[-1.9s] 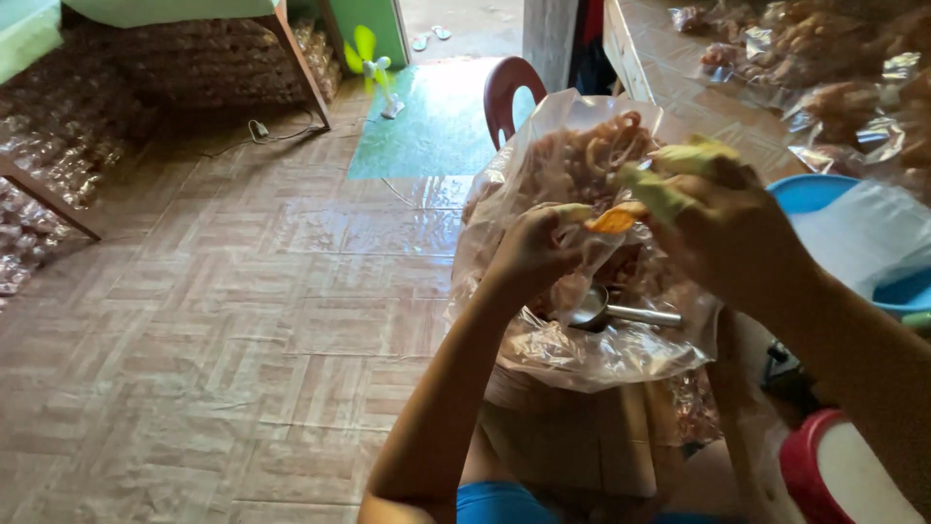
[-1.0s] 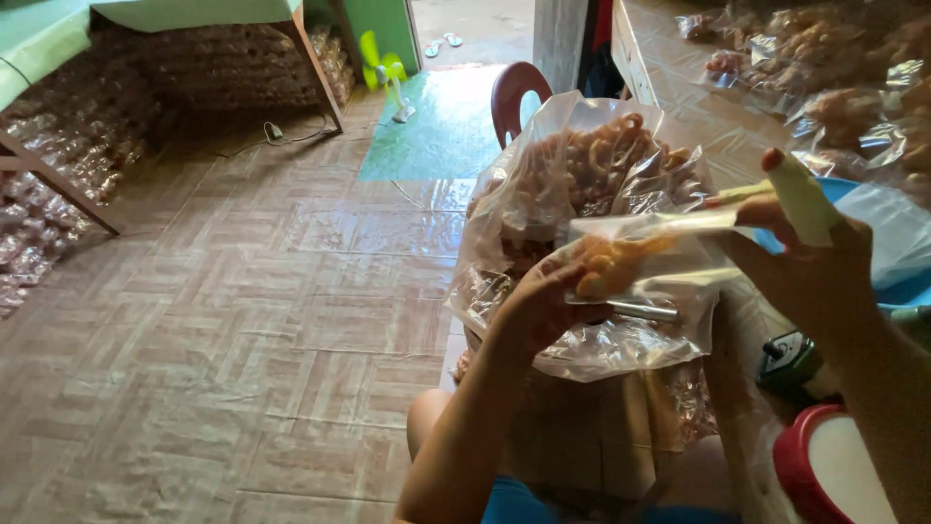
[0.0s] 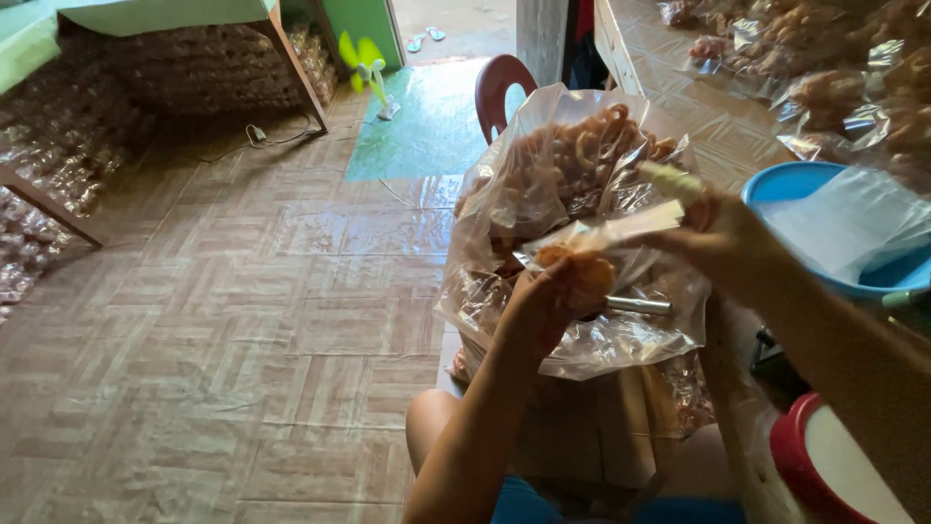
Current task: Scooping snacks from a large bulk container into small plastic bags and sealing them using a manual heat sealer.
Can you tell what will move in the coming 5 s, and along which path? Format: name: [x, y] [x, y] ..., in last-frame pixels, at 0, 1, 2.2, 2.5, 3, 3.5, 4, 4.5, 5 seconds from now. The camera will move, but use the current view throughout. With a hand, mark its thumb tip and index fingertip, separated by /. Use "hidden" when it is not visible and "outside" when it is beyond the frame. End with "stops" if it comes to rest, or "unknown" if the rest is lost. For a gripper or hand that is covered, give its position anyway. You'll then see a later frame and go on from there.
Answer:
small clear plastic snack bag: [585, 262] [473, 275] [471, 301] [515, 288] [670, 286] [867, 328] outside outside outside
curled orange snack piece: hidden hidden hidden [584, 207] [739, 245] hidden hidden hidden hidden
left hand: [573, 260]/[592, 259] [502, 302]/[478, 290] [499, 332]/[471, 334] [523, 331]/[496, 321] [634, 329]/[635, 256] [862, 383]/[872, 307] outside outside outside
right hand: [638, 239]/[634, 199] [562, 234]/[569, 202] [519, 278]/[524, 273] [604, 215]/[600, 142] [757, 260]/[740, 186] outside outside outside outside

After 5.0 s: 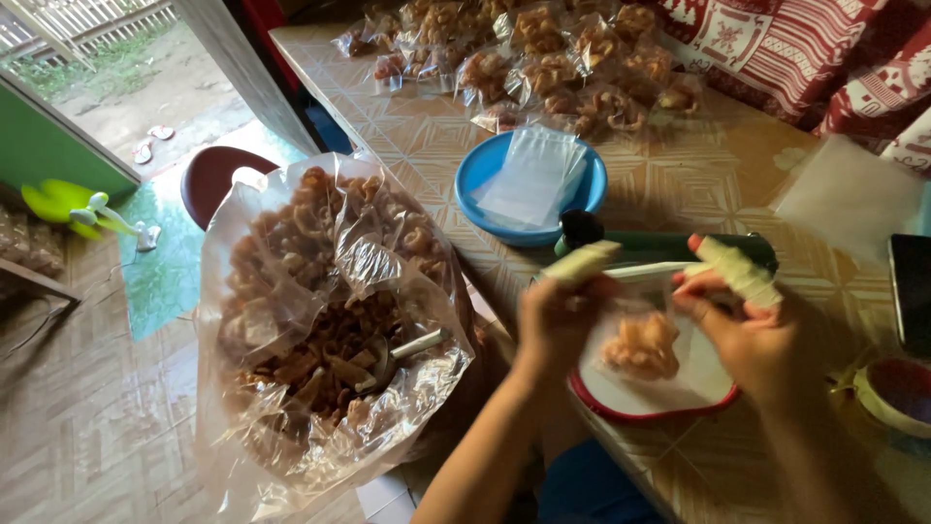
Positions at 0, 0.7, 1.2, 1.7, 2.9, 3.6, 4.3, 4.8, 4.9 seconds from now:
small clear plastic snack bag: [639, 338] [599, 327] [658, 347] [645, 337] [631, 326] [638, 348] outside hidden hidden
green manual heat sealer: [655, 265] [655, 265] [636, 284] [648, 283] [647, 273] [655, 280] [638, 281] stops
left hand: [612, 288]/[607, 254] [518, 291]/[495, 256] [574, 262]/[582, 252] [586, 260]/[587, 250] [599, 191]/[576, 224] [642, 147]/[614, 199] [525, 223]/[535, 221] stops
right hand: [677, 296]/[686, 292] [565, 244]/[556, 243] [648, 265]/[621, 256] [634, 246]/[613, 232] [660, 327]/[649, 287] [668, 381]/[647, 325] [597, 51]/[586, 69] [553, 198]/[552, 184] [557, 192]/[555, 175]

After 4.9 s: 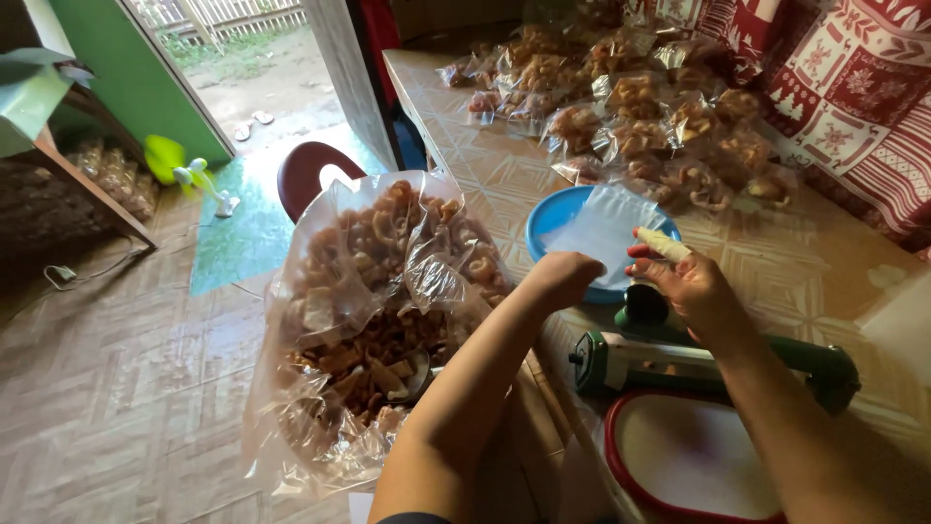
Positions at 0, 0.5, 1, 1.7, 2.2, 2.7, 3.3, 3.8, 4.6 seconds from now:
small clear plastic snack bag: hidden [614, 235] [617, 233] [343, 215] [190, 380] [216, 350] [200, 361] [347, 359] [362, 373]
metal scoop: [417, 377] [417, 377] [417, 377] [417, 377] [415, 343] [385, 383] [378, 348] [424, 328] [408, 327]
left hand: [583, 281]/[595, 274] [604, 276]/[590, 262] [607, 234]/[591, 210] [267, 238]/[272, 209] [158, 384]/[140, 352] [211, 382]/[192, 329] [196, 395]/[183, 330] [327, 336]/[330, 320] [376, 354]/[375, 322]
right hand: [632, 257]/[632, 240] [641, 249]/[637, 237] [635, 253]/[636, 242] [508, 338]/[509, 313] [446, 343]/[448, 342] [427, 372]/[425, 367] [415, 378]/[406, 347] [475, 350]/[459, 324] [466, 327]/[469, 319]

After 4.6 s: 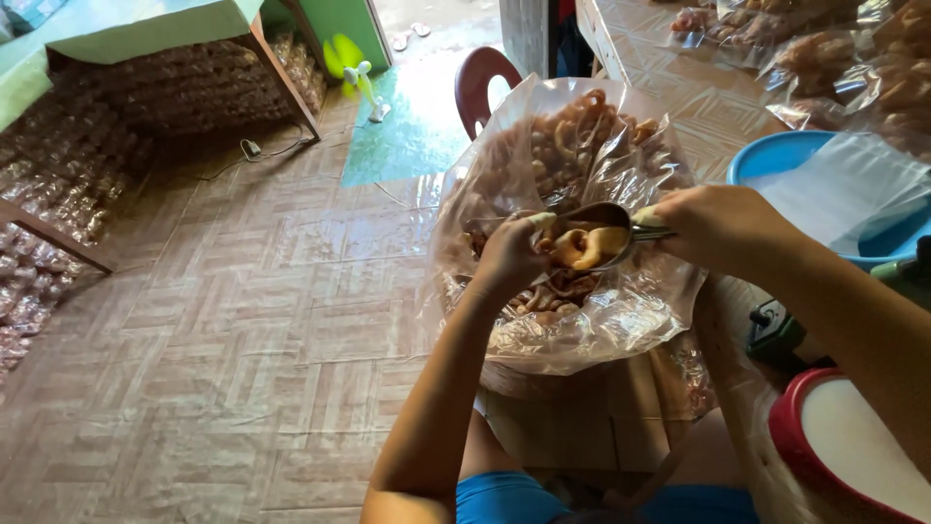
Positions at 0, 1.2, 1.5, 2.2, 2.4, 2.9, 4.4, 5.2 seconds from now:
small clear plastic snack bag: [535, 269] [503, 248] [539, 239] [598, 284] [608, 242] [514, 260] [457, 293] [553, 290]
metal scoop: [594, 236] [554, 254] [574, 259] stops
long orange snack piece: hidden hidden hidden hidden hidden hidden [540, 289] [578, 276]
left hand: [554, 255]/[558, 225] [494, 233]/[500, 189] [521, 204]/[543, 165] [643, 242]/[637, 162] [542, 260]/[567, 193] [480, 284]/[482, 237] [441, 305]/[437, 289] [521, 314]/[519, 265]
right hand: [657, 250]/[661, 243] [579, 272]/[587, 254] [559, 233]/[553, 165] [620, 207]/[626, 191] [628, 193]/[648, 96] [528, 208]/[539, 173] [559, 286]/[558, 271] [624, 278]/[601, 193]

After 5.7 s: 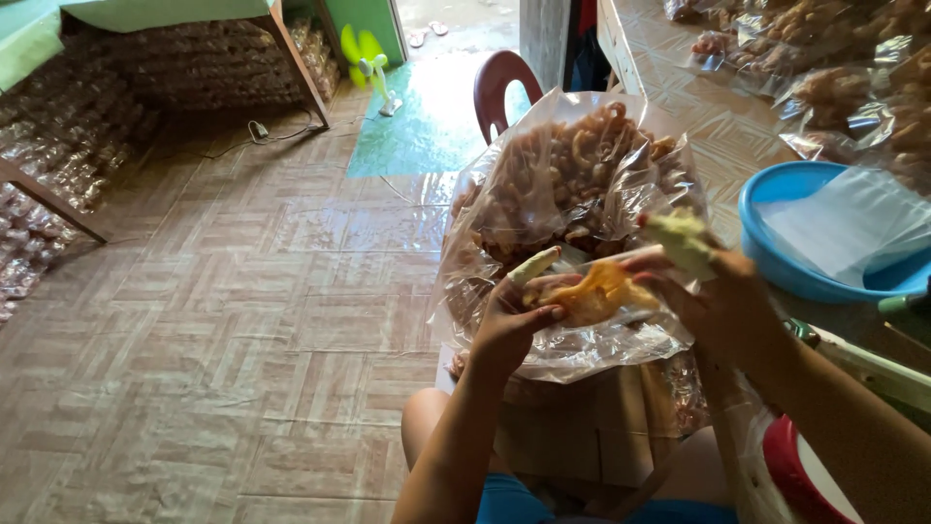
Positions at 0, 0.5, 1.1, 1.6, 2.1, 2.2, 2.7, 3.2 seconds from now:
small clear plastic snack bag: [594, 293] [740, 332] outside outside outside outside outside outside
left hand: [561, 312]/[557, 257] [637, 354]/[699, 293] outside outside outside outside outside outside
right hand: [647, 277]/[646, 238] [794, 309]/[794, 228] outside outside outside outside outside outside

